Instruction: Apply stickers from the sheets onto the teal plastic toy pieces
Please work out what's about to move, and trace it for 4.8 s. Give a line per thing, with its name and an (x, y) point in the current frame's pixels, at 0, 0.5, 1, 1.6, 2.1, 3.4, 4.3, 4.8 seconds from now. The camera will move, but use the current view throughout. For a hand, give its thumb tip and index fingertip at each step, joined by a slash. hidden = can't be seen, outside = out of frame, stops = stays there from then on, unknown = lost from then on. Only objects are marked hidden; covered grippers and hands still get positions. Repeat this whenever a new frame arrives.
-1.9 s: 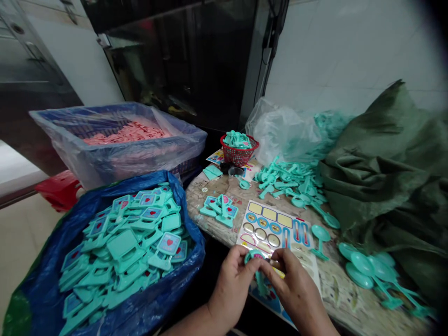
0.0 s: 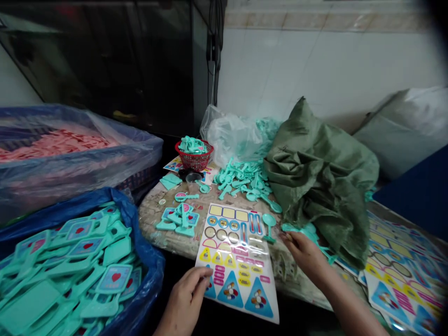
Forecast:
teal toy piece with round head: hidden (252, 196) (242, 202) (214, 279) (221, 271) (225, 265) (224, 265) (228, 271)
colorful sticker sheet: (236, 257) (234, 250) (233, 245) (236, 257) (238, 255) (239, 248) (232, 249) (232, 249)
pink fan-shaped sticker: hidden hidden hidden hidden hidden hidden (251, 255) (230, 260)
right hand: (281, 236)/(282, 244) (253, 202)/(253, 203) (247, 194)/(246, 201) (263, 243)/(262, 251) (252, 247)/(253, 250) (245, 246)/(250, 249) (249, 250)/(260, 257) (234, 259)/(243, 268)

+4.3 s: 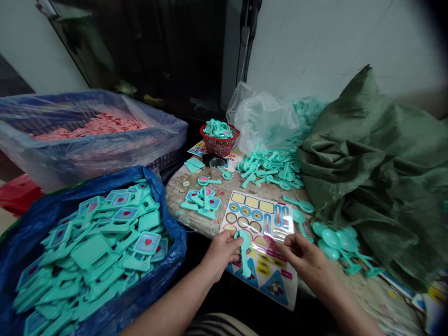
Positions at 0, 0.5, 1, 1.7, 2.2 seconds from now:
teal toy piece with round head: (244, 251) (249, 259) (248, 263) stops
pink fan-shaped sticker: (274, 247) (252, 249) (250, 251) stops
left hand: (247, 237)/(244, 239) (248, 246)/(248, 243) (245, 250)/(246, 246) stops
right hand: (273, 242)/(284, 252) (257, 249)/(265, 259) (254, 250)/(263, 258) stops

